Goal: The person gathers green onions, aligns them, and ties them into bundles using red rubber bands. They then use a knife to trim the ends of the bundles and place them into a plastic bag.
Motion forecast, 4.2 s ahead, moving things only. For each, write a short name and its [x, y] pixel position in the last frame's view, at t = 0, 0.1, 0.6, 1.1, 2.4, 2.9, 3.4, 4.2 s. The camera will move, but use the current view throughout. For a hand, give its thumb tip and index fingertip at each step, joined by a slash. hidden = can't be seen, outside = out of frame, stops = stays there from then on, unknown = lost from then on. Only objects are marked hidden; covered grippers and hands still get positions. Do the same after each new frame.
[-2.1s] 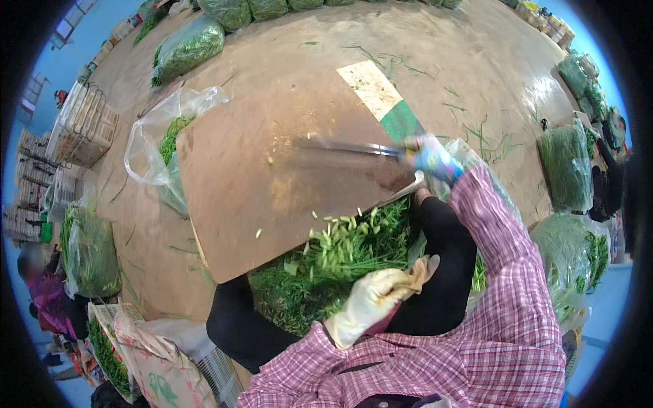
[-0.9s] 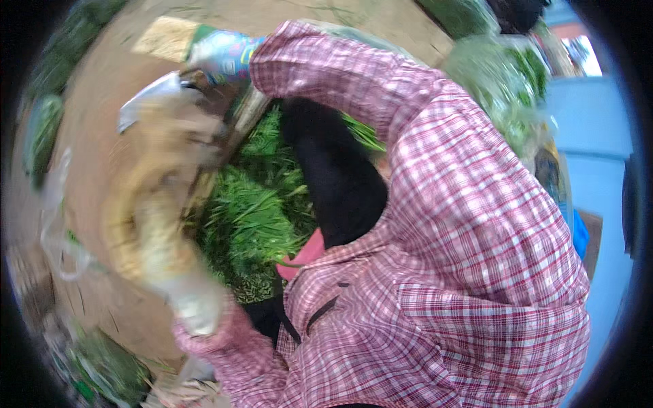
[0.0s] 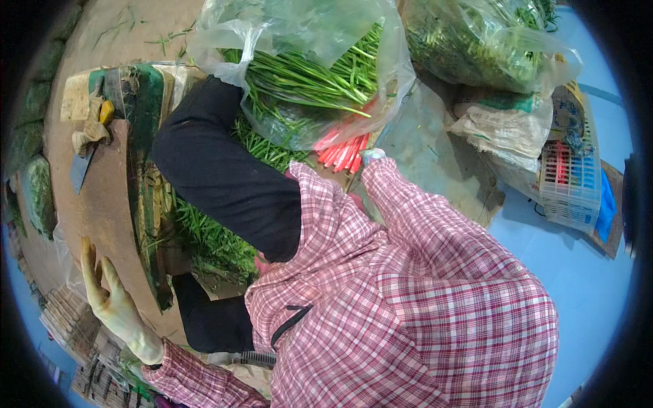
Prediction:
red tie strip: [358, 158] [366, 152] [382, 134] [149, 255] [155, 271] [150, 294] [102, 225] [94, 234]
open clear plastic bag of green onions: [304, 63] [304, 63] [304, 63] [304, 63] [304, 63] [304, 63] [304, 63] [287, 54]
left hand: [103, 260]/[87, 242] [111, 270]/[96, 252] [146, 263]/[134, 246] [164, 290]/[181, 232] [157, 316]/[145, 303] [153, 332]/[139, 317] [113, 265]/[98, 262] [106, 231]/[86, 212]
right hand: [361, 155]/[364, 155] [364, 155]/[366, 155] [383, 151]/[385, 149] [228, 245]/[228, 239] [147, 192]/[137, 182] [117, 194]/[107, 202] [90, 183]/[87, 186] [334, 18]/[337, 17]

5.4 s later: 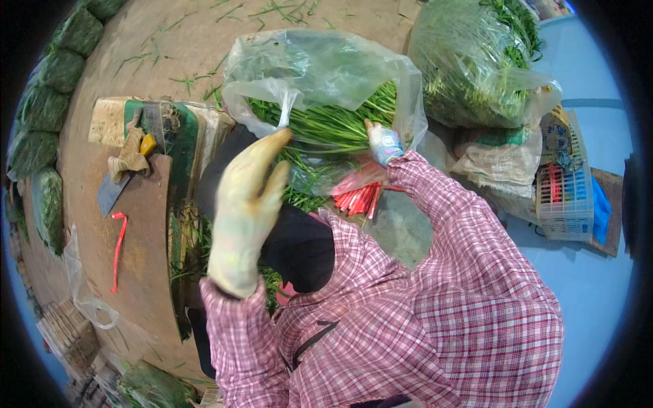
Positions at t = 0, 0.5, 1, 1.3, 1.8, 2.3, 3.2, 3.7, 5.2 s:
bunch of green onions: [332, 126] [331, 127] [326, 121] [326, 119] [309, 87] [266, 78] [189, 282] [116, 302] [101, 353]
left hand: [281, 163]/[281, 135] [354, 148]/[361, 94] [350, 127]/[348, 107] [355, 120]/[357, 94] [332, 85]/[329, 65] [227, 57]/[267, 41] [212, 289]/[289, 230] [160, 326]/[147, 270] [96, 345]/[86, 344]
right hand: [372, 142]/[367, 122] [370, 133]/[373, 121] [376, 140]/[373, 118] [363, 130]/[362, 111] [362, 150]/[365, 121] [258, 115]/[245, 49] [296, 384]/[257, 402] [342, 372]/[227, 375] [101, 338]/[76, 312]

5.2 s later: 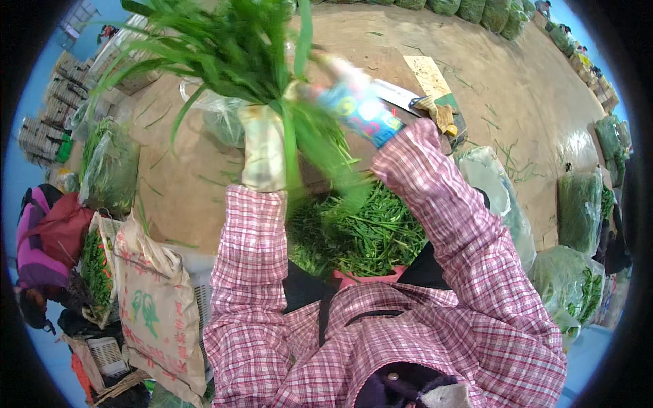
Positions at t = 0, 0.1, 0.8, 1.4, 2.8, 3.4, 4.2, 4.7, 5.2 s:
bunch of green onions: [267, 87] [237, 89] [212, 167] [216, 208] [224, 219] [225, 219] [224, 220] [235, 213] [230, 210]
left hand: [291, 83]/[271, 65] [278, 86]/[260, 73] [199, 144]/[206, 140] [177, 203]/[177, 184] [195, 209]/[184, 181] [183, 214]/[184, 212] [187, 210]/[187, 200] [199, 199]/[198, 180] [187, 204]/[182, 188]
right hand: [296, 91]/[310, 58] [319, 116]/[329, 93] [339, 189]/[339, 158] [342, 211]/[338, 206] [332, 222]/[334, 212] [349, 235]/[341, 228] [358, 210]/[361, 210] [323, 243]/[315, 230] [324, 225]/[318, 208]

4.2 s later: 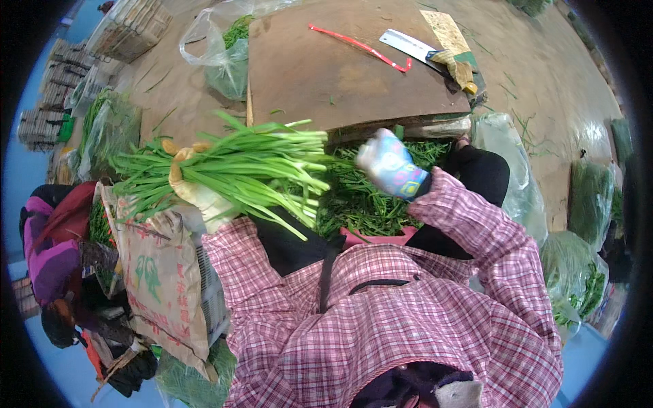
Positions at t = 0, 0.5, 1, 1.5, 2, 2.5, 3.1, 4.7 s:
bunch of green onions: [219, 171] [232, 164] [226, 160] [227, 165] [214, 165] [219, 175] [210, 185] [220, 185]
left hand: [179, 162]/[180, 152] [192, 150]/[193, 131] [180, 156]/[175, 141] [184, 162]/[177, 145] [177, 163]/[175, 149] [180, 170]/[179, 165] [171, 188]/[169, 180] [182, 181]/[182, 175]
right hand: [366, 162]/[369, 163] [326, 195]/[318, 181] [328, 175]/[322, 158] [343, 161]/[331, 150] [307, 178]/[317, 179] [322, 173]/[318, 164] [386, 170]/[383, 164] [334, 178]/[323, 165]

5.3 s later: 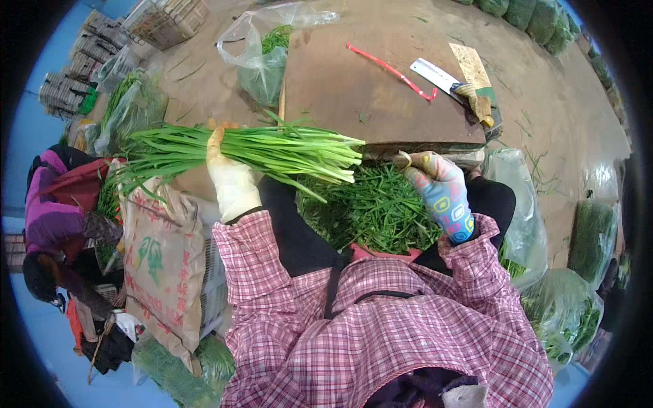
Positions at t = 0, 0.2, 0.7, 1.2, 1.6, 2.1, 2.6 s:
bunch of green onions: [240, 149] [244, 138] [242, 140] [253, 135] [240, 146] [245, 144] [245, 141]
left hand: [217, 128]/[225, 126] [231, 119]/[236, 114] [223, 123]/[229, 120] [248, 115]/[255, 112] [213, 133]/[219, 130] [223, 130]/[231, 125] [221, 130]/[228, 127]
right hand: [405, 167]/[405, 165] [368, 123]/[370, 121] [424, 139]/[417, 136] [339, 127]/[311, 116] [433, 156]/[433, 149] [363, 158]/[356, 162] [346, 166]/[346, 162]

